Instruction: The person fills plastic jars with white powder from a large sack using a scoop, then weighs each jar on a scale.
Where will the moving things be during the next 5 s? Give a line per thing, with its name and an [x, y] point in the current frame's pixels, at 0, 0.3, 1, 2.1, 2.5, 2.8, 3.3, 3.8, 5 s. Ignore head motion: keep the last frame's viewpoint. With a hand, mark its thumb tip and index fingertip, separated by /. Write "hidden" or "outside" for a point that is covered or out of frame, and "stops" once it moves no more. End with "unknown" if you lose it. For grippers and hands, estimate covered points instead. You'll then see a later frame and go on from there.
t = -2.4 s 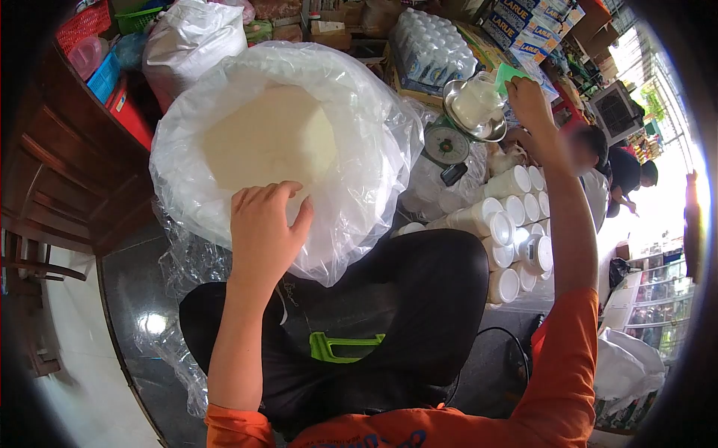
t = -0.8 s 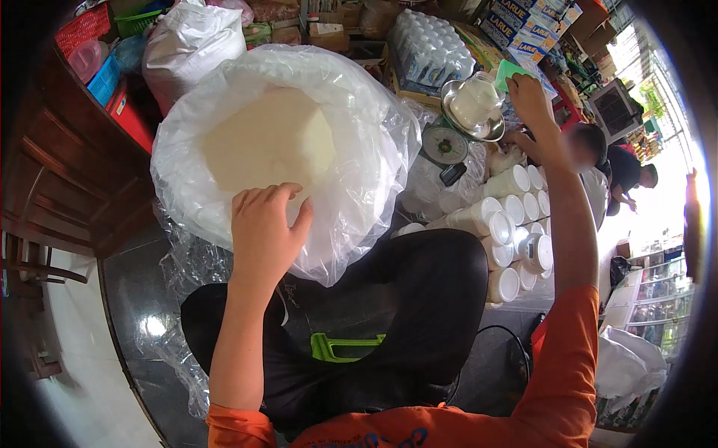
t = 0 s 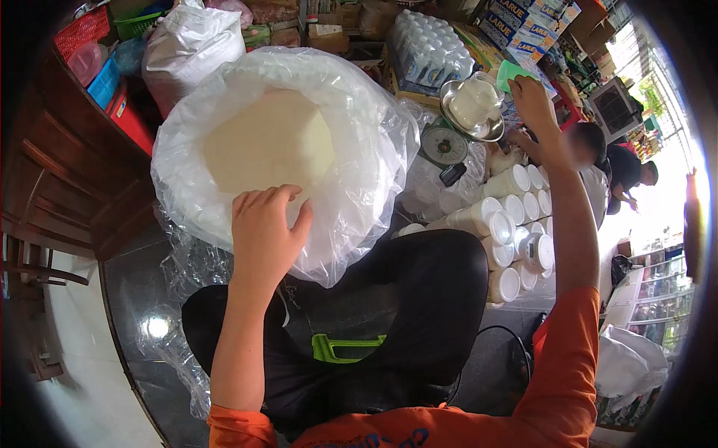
green plastic scoop cup: [509, 76] [509, 76] [436, 96] [274, 144] stops
clear plastic jar: [475, 101] [475, 101] [475, 101] [475, 101] [475, 101] [475, 101] [475, 101] [469, 105] [464, 282]
white jar lid: [501, 227] [501, 227] [501, 227] [501, 227] [521, 214] [515, 184] [491, 83] [484, 85] [505, 287]
left hand: [306, 204]/[295, 194] [305, 204]/[296, 194] [243, 173]/[247, 172] [356, 255]/[366, 232] [443, 274]/[455, 274] [424, 261]/[435, 261] [345, 240]/[358, 235] [338, 241]/[351, 236] [467, 332]/[473, 244]
right hand: [510, 79]/[515, 84] [513, 79]/[516, 86] [495, 89]/[469, 107] [493, 234]/[520, 216] [490, 237]/[522, 210] [501, 192]/[528, 180] [481, 84]/[504, 75] [467, 95]/[494, 76] [473, 333]/[505, 253]

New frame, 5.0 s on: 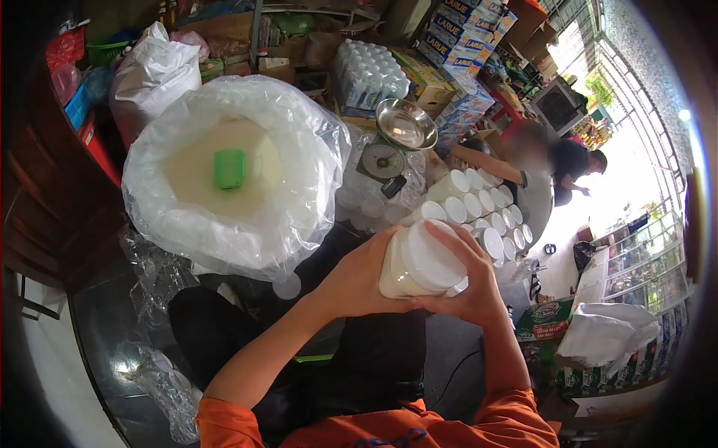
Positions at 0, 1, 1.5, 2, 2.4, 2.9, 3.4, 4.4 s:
clear plastic jar: [406, 267] [397, 261] [394, 268] [401, 265] [407, 262] [425, 256] [424, 262] hidden
white jar lid: [435, 253] [424, 253] [422, 258] [417, 252] [420, 253] [420, 244] [438, 253] hidden
left hand: [415, 305]/[404, 227] [415, 298]/[402, 222] [408, 297]/[400, 224] [411, 289]/[402, 222] [415, 286]/[398, 222] [419, 284]/[398, 225] [418, 292]/[404, 227] [386, 301]/[386, 284]
right hand: [418, 302]/[430, 225] [435, 317]/[451, 230] [423, 291]/[424, 217] [407, 284]/[392, 234] [406, 273]/[397, 231] [419, 254]/[424, 219] [413, 279]/[435, 222] [385, 331]/[405, 314]

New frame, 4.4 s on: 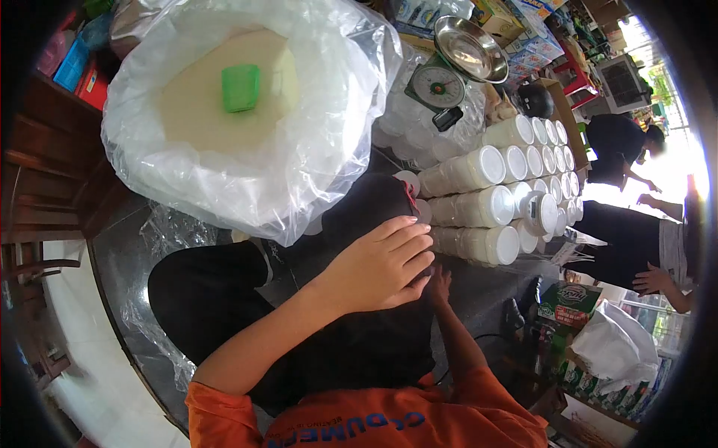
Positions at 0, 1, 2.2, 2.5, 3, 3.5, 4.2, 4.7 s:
clear plastic jar: hidden hidden hidden hidden hidden hidden [233, 316] [354, 327]
white jar lid: [309, 219] [309, 219] [309, 219] [309, 219] [309, 219] [303, 221] [281, 281] [397, 292]
left hand: [422, 279]/[427, 257] outside [169, 326]/[169, 329] [178, 318]/[170, 315] [177, 314]/[174, 316] [147, 318]/[146, 317] [244, 373]/[150, 285] [370, 356]/[319, 267]
right hand: [413, 281]/[437, 265] [424, 228]/[437, 225] [199, 295]/[190, 295] [206, 286]/[196, 283] [268, 194]/[270, 183] [310, 243]/[295, 202] [294, 344]/[269, 235] [380, 346]/[395, 233]

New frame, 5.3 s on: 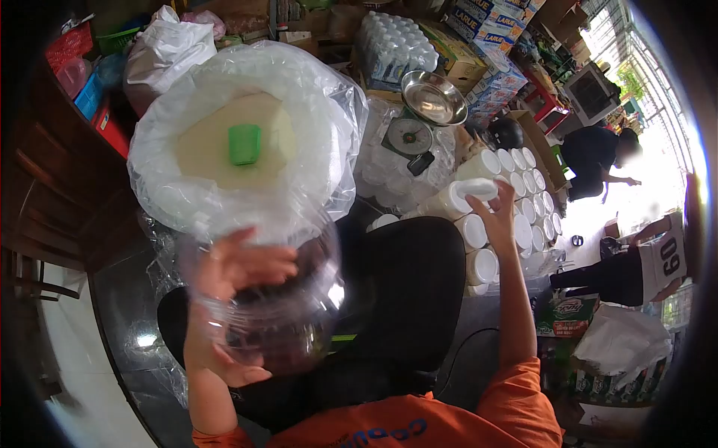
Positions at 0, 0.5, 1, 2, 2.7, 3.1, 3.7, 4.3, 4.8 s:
green plastic scoop cup: [245, 143] [245, 143] [238, 139] [293, 113] [257, 171] [250, 173] [253, 138] [250, 113] [228, 107]
clear plastic jar: [273, 293] [152, 158] [182, 126] [180, 129] [188, 130] [183, 127] [172, 132] [197, 150] [208, 150]
white jar lid: [476, 190] [480, 176] hidden hidden [466, 214] stops
left hand: [265, 373]/[248, 227] [205, 190]/[122, 145] [205, 146]/[157, 120] [204, 153]/[156, 132] [211, 154]/[163, 129] [204, 144]/[160, 133] [193, 149]/[153, 137] [210, 185]/[169, 141] [219, 187]/[181, 137]
right hand: [467, 203]/[492, 181] [459, 180]/[476, 154] [244, 136]/[262, 148] [273, 141]/[276, 139] [250, 163]/[260, 168] [244, 160]/[251, 171] [268, 135]/[260, 144] [272, 101]/[265, 117] [237, 116]/[241, 114]

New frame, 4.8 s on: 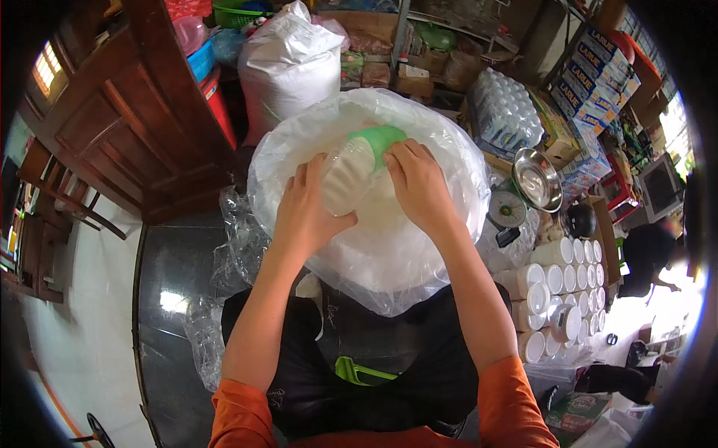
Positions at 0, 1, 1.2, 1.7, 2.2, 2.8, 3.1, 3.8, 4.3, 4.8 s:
green plastic scoop cup: [379, 143] [310, 94] [314, 99] [369, 134] [406, 173] [361, 205] [355, 197] [389, 137] [366, 114] [337, 103]
clear plastic jar: [347, 177] [310, 156] [313, 159] [291, 136] [298, 138] [329, 131] [314, 131] [322, 150] [334, 153] [322, 150]
left hand: [347, 217]/[322, 154] [340, 185]/[276, 134] [340, 187]/[279, 136] [315, 172]/[261, 124] [320, 172]/[267, 124] [350, 165]/[298, 113] [332, 167]/[279, 113] [314, 193]/[289, 125] [337, 196]/[306, 130] [339, 188]/[287, 132]
right hand: [390, 158]/[392, 156] [349, 147]/[333, 132] [354, 153]/[337, 137] [388, 153]/[400, 162] [380, 191]/[383, 192] [362, 203]/[368, 210] [370, 193]/[368, 202] [423, 137]/[413, 157] [390, 123]/[396, 123] [359, 121]/[366, 115]

